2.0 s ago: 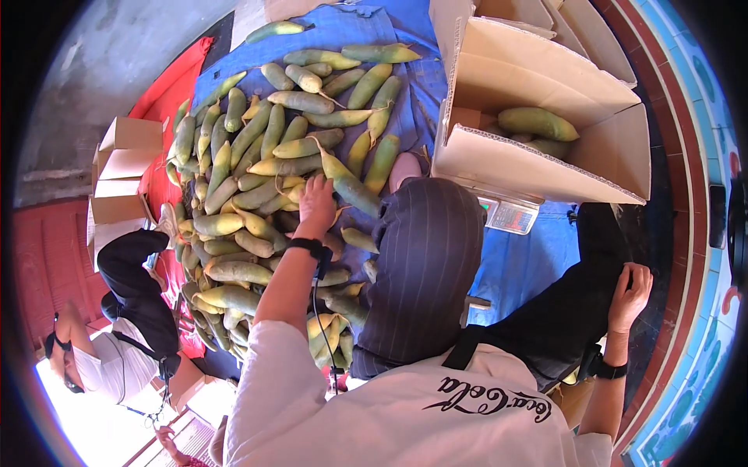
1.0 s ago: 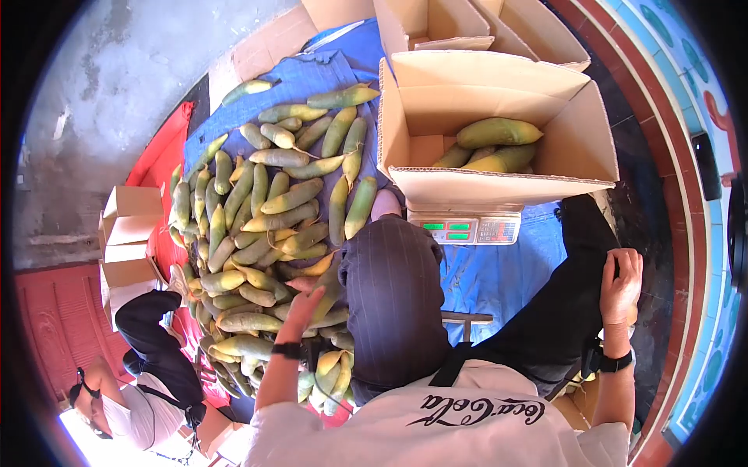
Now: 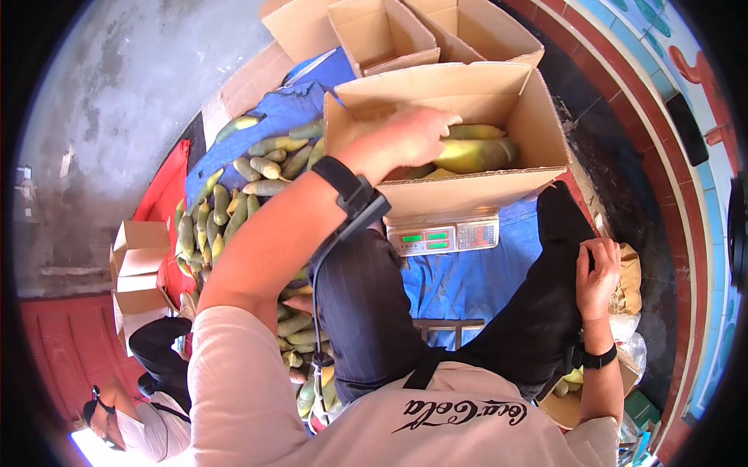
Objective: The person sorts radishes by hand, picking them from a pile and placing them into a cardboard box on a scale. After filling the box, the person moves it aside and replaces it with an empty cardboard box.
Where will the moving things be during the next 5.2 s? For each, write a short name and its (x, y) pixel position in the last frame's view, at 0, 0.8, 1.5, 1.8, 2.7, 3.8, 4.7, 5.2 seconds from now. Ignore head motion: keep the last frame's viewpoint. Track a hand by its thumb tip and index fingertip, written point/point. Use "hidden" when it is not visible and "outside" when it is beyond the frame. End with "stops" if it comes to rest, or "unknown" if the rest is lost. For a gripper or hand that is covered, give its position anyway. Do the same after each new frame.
large green-yellow radish: (247, 339) (247, 339) (247, 339) (236, 338) (394, 120) (438, 154) stops
left hand: (443, 148)/(455, 123) (273, 332)/(265, 325) (282, 370)/(275, 355) (251, 352)/(230, 343) (307, 90)/(313, 102) (256, 248)/(259, 242) (246, 295)/(243, 284) (245, 289)/(241, 280)

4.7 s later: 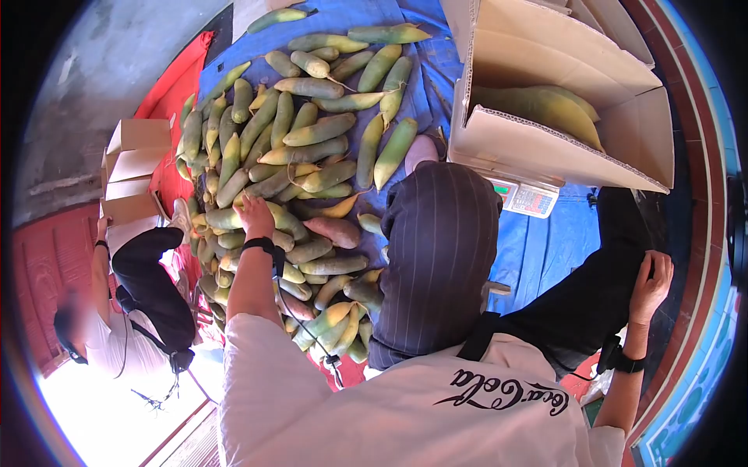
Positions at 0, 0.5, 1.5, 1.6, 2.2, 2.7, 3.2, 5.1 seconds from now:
green radish with long root: hidden (252, 215) (262, 175) (261, 94) (511, 62) (537, 71) stops
left hand: (260, 210)/(257, 197) (259, 203)/(255, 191) (207, 192)/(214, 227) (139, 153)/(162, 209) (554, 47)/(530, 35) (590, 56)/(573, 44) (305, 206)/(300, 201) (611, 74)/(592, 59)
right hand: (651, 257)/(651, 254) (652, 257)/(652, 256) (654, 269)/(657, 268) (655, 271)/(658, 269) (658, 280)/(662, 280) (658, 279)/(660, 277) (654, 272)/(654, 270) unknown

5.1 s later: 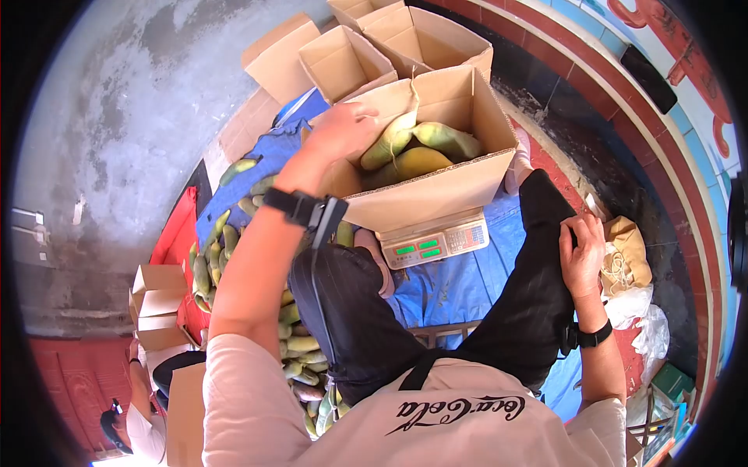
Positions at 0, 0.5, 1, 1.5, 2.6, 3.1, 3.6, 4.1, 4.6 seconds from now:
pale green yellow-tipped radish: hidden (297, 251) (309, 229) stops
long slender green radish: hidden hidden hidden (318, 329) (331, 301) (331, 301) (331, 301) (331, 301) hidden
thick grey-green radish: hidden hidden hidden (276, 337) (290, 334) (295, 339) (293, 329) stops
plump green-yellow radish: hidden hidden hidden (266, 341) (266, 341) (266, 341) (266, 341) (295, 340) (316, 352)
long pale green radish: hidden hidden hidden hidden hidden (250, 345) (256, 337) (270, 346) (270, 346)
left hand: (377, 122)/(373, 119) (274, 251)/(280, 249) (298, 297)/(294, 291) (322, 322)/(316, 317) (271, 326)/(257, 327) (271, 342)/(265, 346) (268, 343)/(252, 347) (304, 355)/(298, 340) (325, 364)/(305, 360)

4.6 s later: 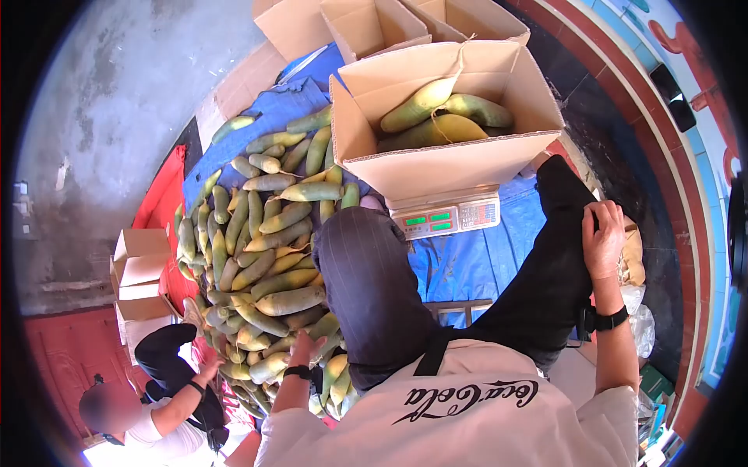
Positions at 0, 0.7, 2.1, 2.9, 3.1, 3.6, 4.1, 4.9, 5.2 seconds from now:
empty cardboard box: hidden (588, 383) (588, 383) (583, 397) (585, 402) (593, 365) (616, 338) outside outside
plump green-yellow radish: (320, 328) (358, 129) (376, 131) stops
left hand: (323, 339)/(300, 335) (314, 145)/(295, 136) (347, 237)/(331, 212) (358, 226)/(350, 204) (361, 227)/(351, 207) (374, 230)/(362, 210) (357, 240)/(344, 219) (347, 242)/(334, 220) (340, 235)/(328, 213)
right hand: (591, 212)/(592, 209) (598, 219)/(601, 218) (594, 219)/(595, 216) (608, 385)/(610, 383) (603, 376)/(603, 373) (599, 353)/(610, 342) (617, 347)/(621, 345) outside outside

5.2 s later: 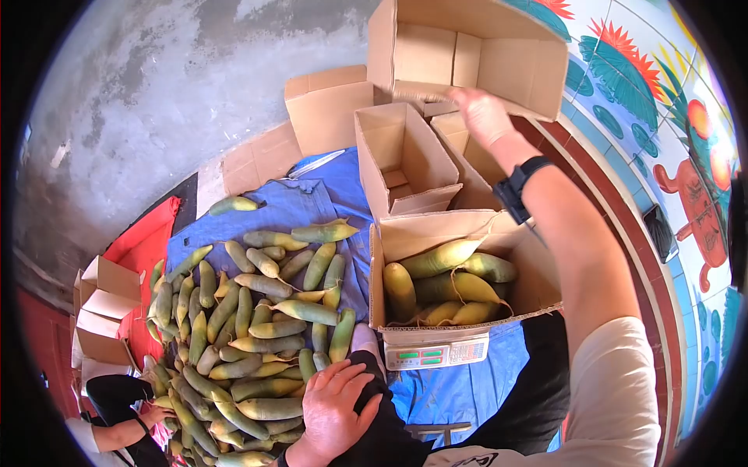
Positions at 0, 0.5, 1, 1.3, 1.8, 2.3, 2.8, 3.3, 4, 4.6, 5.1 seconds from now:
cardboard box of radishes: (462, 278) (462, 278) (462, 278) (462, 278) (462, 278) (462, 273) (446, 269) (514, 307) (553, 457) (579, 457) (579, 457)
empty cardboard box: (465, 56) (451, 128) (454, 136) stops
left hand: (375, 398)/(367, 379) (371, 402)/(364, 384) (373, 407)/(365, 393) (377, 404)/(369, 392) (370, 398)/(365, 383) (367, 287)/(348, 284) (378, 283)/(366, 285) (474, 301)/(459, 298) (585, 429)/(577, 424) (464, 407)/(461, 387) (398, 425)/(393, 405)
right hand: (463, 107)/(452, 98) (464, 174)/(456, 159) (583, 327)/(582, 306) (623, 400)/(627, 387) (595, 339)/(594, 335) (553, 265)/(555, 265) (557, 275)/(551, 271) (595, 344)/(595, 347) outside unknown

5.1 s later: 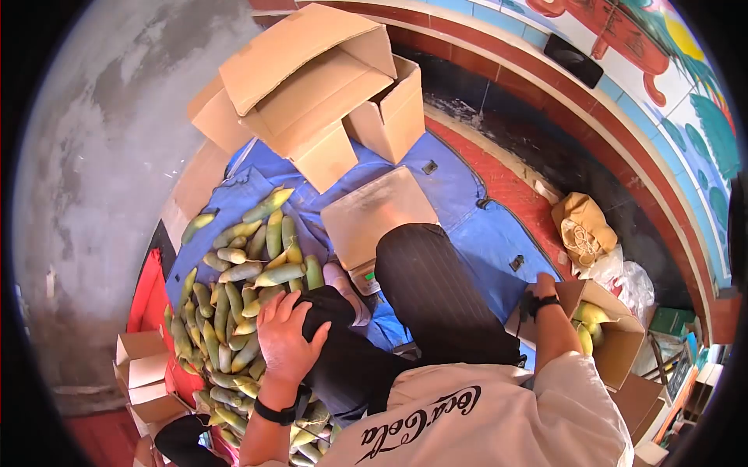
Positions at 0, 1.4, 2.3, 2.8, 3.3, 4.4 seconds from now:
empty cardboard box: (310, 76) (310, 76) (305, 86) (359, 172) (376, 197) (355, 193)
left hand: (325, 327)/(308, 307) (321, 325)/(301, 309) (304, 328)/(286, 314) (302, 335)/(283, 323) (298, 336)/(280, 324) (271, 336)/(258, 325)
right hand: (532, 286)/(534, 280) (452, 106)/(454, 95) outside (338, 91)/(333, 85) (345, 147)/(345, 142) (433, 203)/(423, 193)

